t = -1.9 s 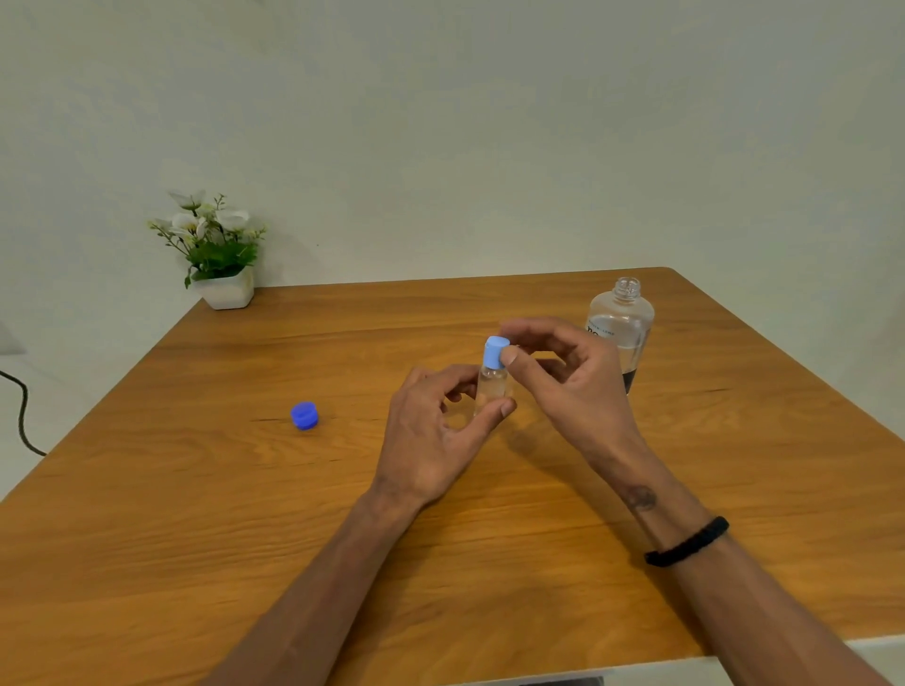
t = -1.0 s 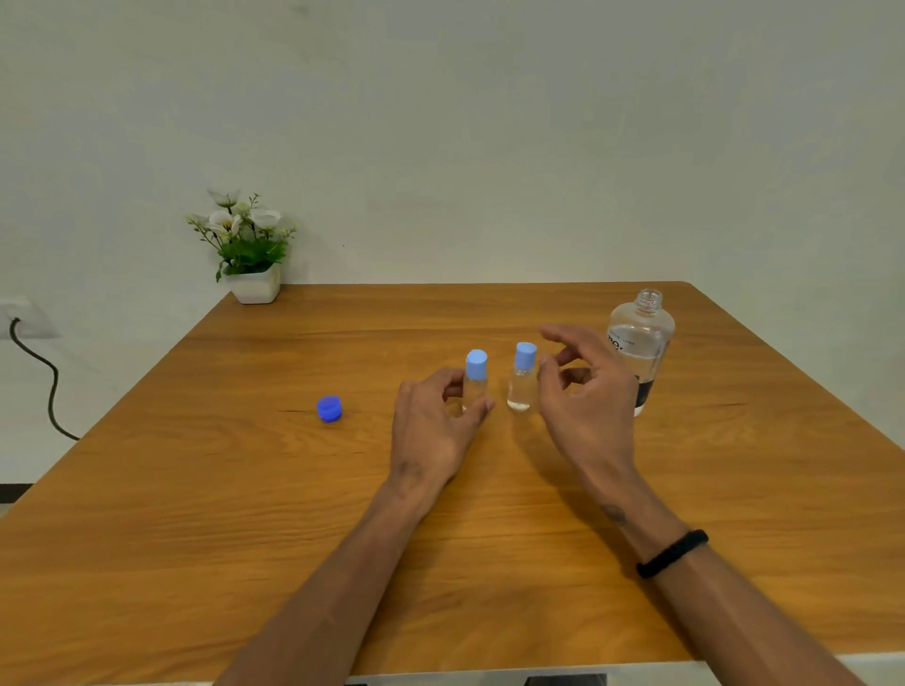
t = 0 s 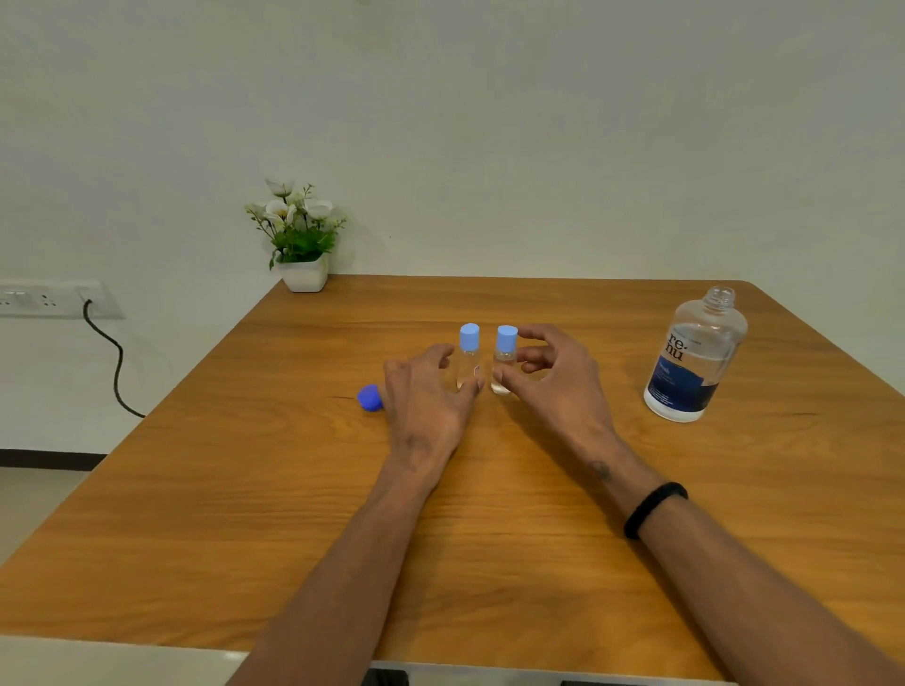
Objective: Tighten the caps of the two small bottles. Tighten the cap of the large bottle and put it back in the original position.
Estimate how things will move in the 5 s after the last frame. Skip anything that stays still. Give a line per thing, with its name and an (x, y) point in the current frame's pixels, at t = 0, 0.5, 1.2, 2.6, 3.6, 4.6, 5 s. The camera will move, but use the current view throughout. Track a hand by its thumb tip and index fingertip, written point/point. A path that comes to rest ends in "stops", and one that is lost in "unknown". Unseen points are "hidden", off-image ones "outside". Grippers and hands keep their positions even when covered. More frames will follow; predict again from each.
dark blue bottle cap: (371, 397) (357, 405) (619, 364) (720, 287) (718, 291) (715, 290) (711, 285)
left hand: (479, 371)/(447, 342) (370, 407)/(347, 384) (654, 380)/(638, 350) (738, 374)/(667, 317) (735, 371)/(658, 319) (731, 379)/(654, 322) (710, 387)/(657, 330)
right hand: (492, 366)/(517, 324) (512, 369)/(542, 325) (655, 377)/(640, 375) (707, 290)/(718, 266) (725, 302)/(722, 272) (709, 350)/(753, 304) (684, 371)/(707, 327)

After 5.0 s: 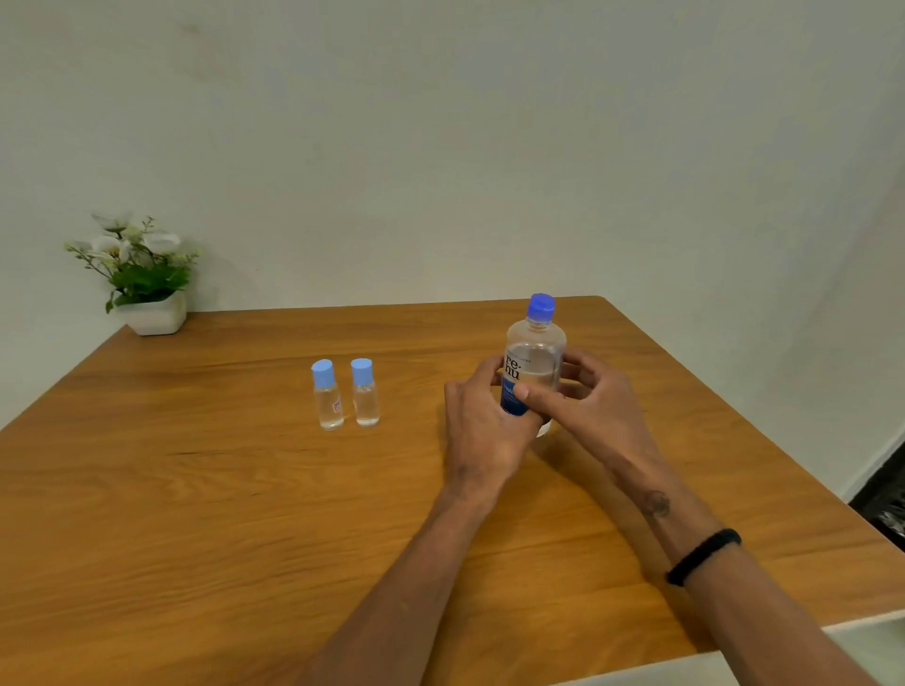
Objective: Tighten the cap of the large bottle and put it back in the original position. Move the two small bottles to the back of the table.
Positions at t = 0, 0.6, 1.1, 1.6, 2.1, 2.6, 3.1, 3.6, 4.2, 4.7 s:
small clear bottle with light blue cap: (327, 395) (327, 395) (327, 395) (327, 395) (327, 395) (327, 395) (327, 395) (327, 394) (426, 324) (519, 288)
small clear bottle with light blue cap: (365, 392) (365, 392) (365, 392) (365, 392) (365, 392) (365, 392) (365, 392) (363, 392) (481, 324) (560, 293)
dark blue bottle cap: (540, 307) (293, 263) (100, 256) (183, 242) (217, 234) stops
large clear bottle with blue label: (532, 371) (304, 390) (136, 351) (199, 301) (231, 286) stops
left hand: (547, 399)/(503, 351) (255, 421)/(272, 375) (125, 394)/(95, 342) (183, 344)/(174, 311) (209, 331)/(208, 299) (212, 328)/(196, 311) (251, 405)/(234, 380) (333, 401)/(307, 372) (436, 325)/(427, 310) (523, 288)/(518, 276)
right hand: (518, 388)/(539, 345) (292, 401)/(317, 356) (96, 387)/(169, 328) (163, 317)/(218, 285) (204, 302)/(245, 275) (210, 301)/(249, 266) (343, 237)/(345, 223) (342, 406)/(369, 376) (473, 329)/(479, 313) (556, 297)/(565, 280)

